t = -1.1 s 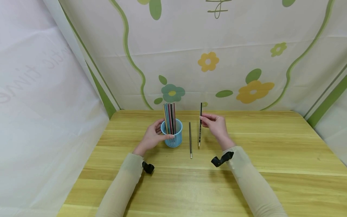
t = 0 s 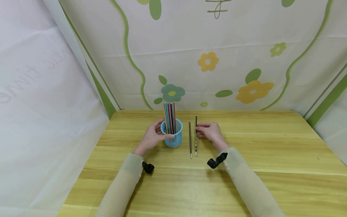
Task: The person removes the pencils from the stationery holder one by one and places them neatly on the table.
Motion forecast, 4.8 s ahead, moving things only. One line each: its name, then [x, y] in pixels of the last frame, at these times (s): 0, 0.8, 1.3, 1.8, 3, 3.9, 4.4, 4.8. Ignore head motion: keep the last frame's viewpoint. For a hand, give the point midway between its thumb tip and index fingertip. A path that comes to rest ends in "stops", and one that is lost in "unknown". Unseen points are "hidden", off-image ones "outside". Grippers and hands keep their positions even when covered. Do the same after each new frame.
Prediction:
right hand: [196, 127] [195, 130] [195, 131] [195, 131] [195, 131] [194, 121] [187, 117] [183, 117]

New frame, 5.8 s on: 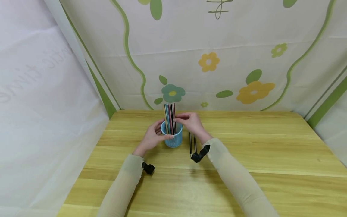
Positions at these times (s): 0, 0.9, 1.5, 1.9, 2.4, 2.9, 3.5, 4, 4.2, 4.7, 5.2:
red striped pencil: [175, 122] [175, 122] [175, 122] [176, 122] [176, 122] [176, 121] [176, 121] [177, 120] [177, 118] [178, 115] [180, 110]
right hand: [174, 118] [174, 119] [174, 119] [174, 119] [175, 118] [175, 117] [175, 116] [176, 115] [176, 114] [178, 110] [180, 106]

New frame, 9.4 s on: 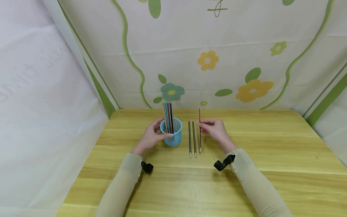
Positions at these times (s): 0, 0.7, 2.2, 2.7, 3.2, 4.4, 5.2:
red striped pencil: [200, 130] [200, 136] [199, 139] stops
right hand: [199, 123] [199, 129] [198, 133] [198, 133] [198, 132] [197, 119] [182, 113]

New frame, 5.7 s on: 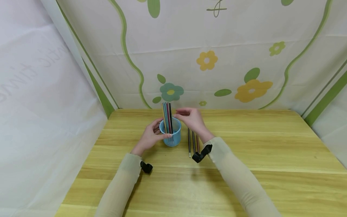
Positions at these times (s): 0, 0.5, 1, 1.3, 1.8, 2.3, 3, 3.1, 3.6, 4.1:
black striped pencil: [171, 121] [171, 121] [171, 121] [171, 121] [171, 121] [173, 121] [175, 120] [175, 120] [174, 118] [176, 112]

